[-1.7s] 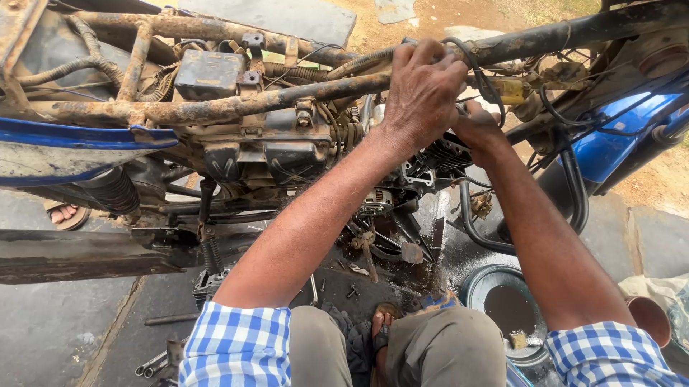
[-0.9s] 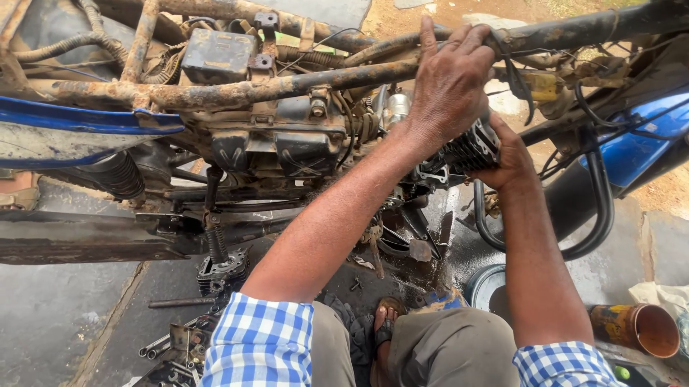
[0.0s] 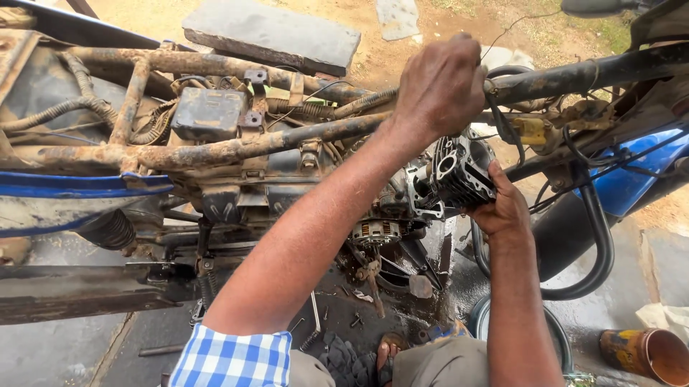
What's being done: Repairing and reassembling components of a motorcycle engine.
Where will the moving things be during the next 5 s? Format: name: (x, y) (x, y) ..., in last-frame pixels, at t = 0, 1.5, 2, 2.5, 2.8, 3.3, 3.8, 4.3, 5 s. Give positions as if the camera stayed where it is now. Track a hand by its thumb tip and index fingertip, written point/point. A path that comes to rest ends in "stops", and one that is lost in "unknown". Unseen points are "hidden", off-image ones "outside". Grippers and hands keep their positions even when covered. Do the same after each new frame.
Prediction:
black finned engine cylinder block: (465, 170) (474, 173) (464, 173) (472, 176) (472, 176) (464, 180) (449, 171) stops
thin metal wire: (506, 31) hidden hidden hidden hidden hidden (476, 138) stops
left hand: (476, 69)/(465, 79) (412, 65)/(416, 67) unknown
right hand: (491, 161)/(475, 167) (504, 162)/(490, 161) (493, 163)/(478, 163) (504, 167)/(487, 165) (511, 170)/(494, 168) (496, 168)/(477, 167) (478, 163)/(462, 162) (481, 161)/(468, 160) (482, 159)/(467, 161)

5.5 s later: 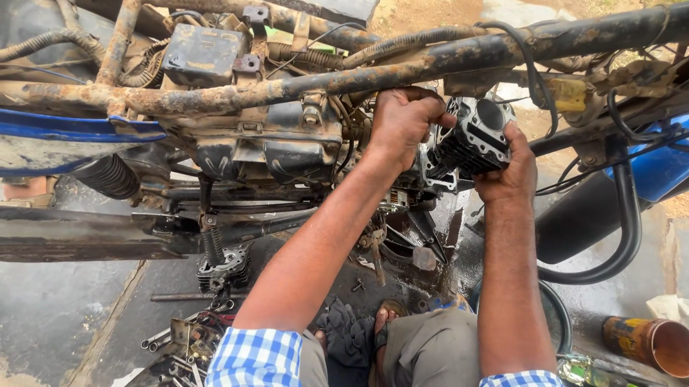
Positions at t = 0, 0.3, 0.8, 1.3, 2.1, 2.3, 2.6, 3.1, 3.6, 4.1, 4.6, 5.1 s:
black finned engine cylinder block: (474, 134) (478, 138) (478, 136) (463, 142) (461, 149) (460, 149) (477, 146) (480, 146) (471, 144) (475, 141) (471, 144) (460, 144)
thin metal wire: (508, 101) (510, 102) (510, 102) (483, 108) (497, 124) (496, 127) hidden hidden hidden hidden hidden hidden
left hand: (441, 108)/(446, 107) (457, 97)/(460, 96) (471, 85)/(464, 100) (457, 88)/(438, 108) (421, 190)/(407, 166) (424, 184)/(413, 159) (440, 184)/(431, 158) (456, 176)/(447, 150) (445, 178)/(440, 145) (445, 173)/(440, 153) (440, 166)/(433, 146) (430, 163)/(428, 147)
right hand: (511, 126)/(496, 128) (512, 124)/(497, 124) (506, 126)/(494, 127) (487, 131)/(470, 129) (490, 145)/(476, 132) (486, 149)/(482, 130) (507, 148)/(489, 140) (505, 154)/(492, 139) (496, 146)/(480, 130) (501, 146)/(482, 130) (498, 143)/(478, 127) (482, 145)/(472, 128)

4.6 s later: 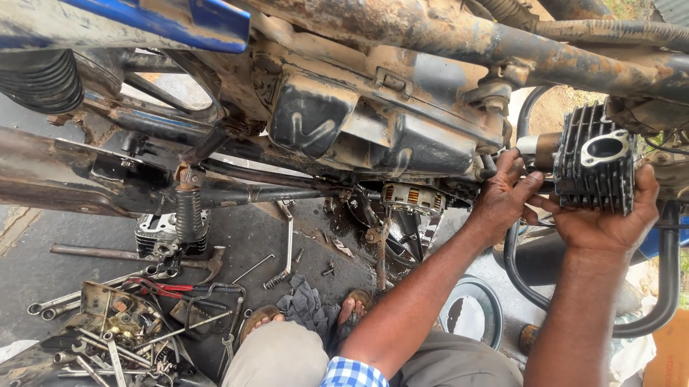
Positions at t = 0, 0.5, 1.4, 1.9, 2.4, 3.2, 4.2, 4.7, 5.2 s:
black finned engine cylinder block: (593, 159) (577, 156) (574, 153) (569, 152) (565, 153) stops
left hand: (540, 176)/(517, 147) (524, 169)/(509, 146) (511, 157)/(520, 174) (509, 157)/(512, 179) (506, 159)/(510, 175) (502, 161)/(500, 178) (504, 159)/(514, 174) stops
right hand: (653, 170)/(602, 140) (631, 167)/(590, 139) (631, 159)/(589, 132) (624, 163)/(587, 134) (621, 163)/(581, 134) (613, 162)/(575, 134) (613, 163)/(575, 134) (613, 165)/(573, 134) (618, 165)/(579, 132)

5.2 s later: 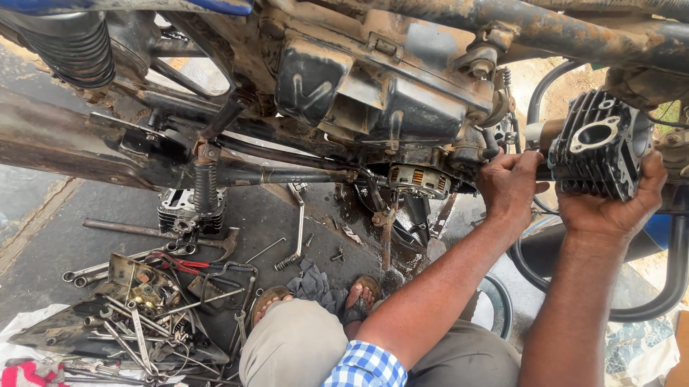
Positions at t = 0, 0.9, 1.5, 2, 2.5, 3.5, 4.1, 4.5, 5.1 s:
black finned engine cylinder block: (599, 145) (592, 140) (596, 135) (600, 136) (603, 136) (589, 135) (598, 133) (598, 131) (602, 127)
left hand: (536, 157)/(542, 167) (513, 169)/(502, 140) (520, 177)/(511, 129) (522, 185)/(512, 128) (528, 186)/(530, 141) (535, 178)/(519, 138) (530, 168)/(520, 140) (531, 165)/(521, 135) (534, 160)/(526, 130)
right hand: (662, 159)/(619, 125) (655, 152)/(608, 120) (646, 149)/(602, 123) (650, 148)/(602, 124) (652, 148)/(606, 127) (643, 143)/(597, 123) (653, 143)/(601, 121) (653, 139)/(603, 121) (656, 136)/(605, 117)

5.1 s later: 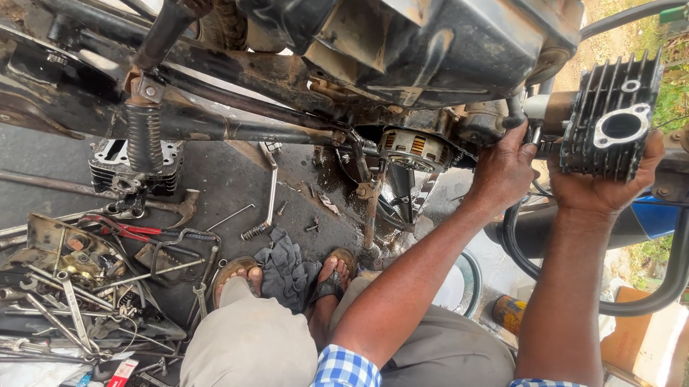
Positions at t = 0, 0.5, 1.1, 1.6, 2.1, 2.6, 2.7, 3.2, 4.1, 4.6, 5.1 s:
black finned engine cylinder block: (609, 119) (608, 111) (605, 105) (599, 105) (599, 104) (596, 103) (598, 102) (601, 98) (602, 97) (597, 99) (607, 105)
right hand: (660, 134)/(614, 110) (664, 127)/(611, 106) (663, 116)/(611, 95) (657, 117)/(604, 100) (657, 118)/(607, 97) (656, 121)/(607, 91) (660, 119)/(607, 89) (660, 119)/(611, 79) (663, 114)/(610, 84) (650, 115)/(604, 92) (659, 123)/(608, 93)

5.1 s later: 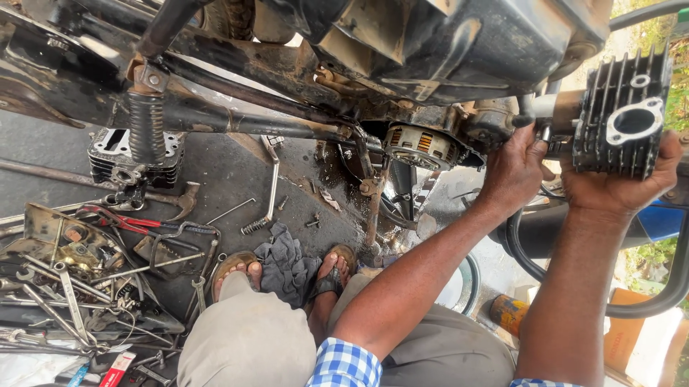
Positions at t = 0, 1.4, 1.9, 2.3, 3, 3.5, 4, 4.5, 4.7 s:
black finned engine cylinder block: (621, 117) (619, 112) (616, 112) (611, 115) (610, 117) (611, 119) (604, 126) (614, 125) (612, 124)
left hand: (543, 143)/(547, 128) (549, 144)/(548, 122) (540, 151)/(531, 115) (535, 147)/(529, 128) (536, 146)/(535, 139) (536, 151)/(527, 133) (536, 151)/(533, 127) (523, 146)/(527, 128) (527, 147)/(529, 128)
right hand: (673, 137)/(623, 105) (674, 129)/(627, 101) (679, 126)/(627, 97) (670, 132)/(626, 102) (671, 136)/(624, 102) (667, 144)/(624, 112) (660, 148)/(619, 114) (657, 151)/(617, 120) (655, 154)/(618, 123)

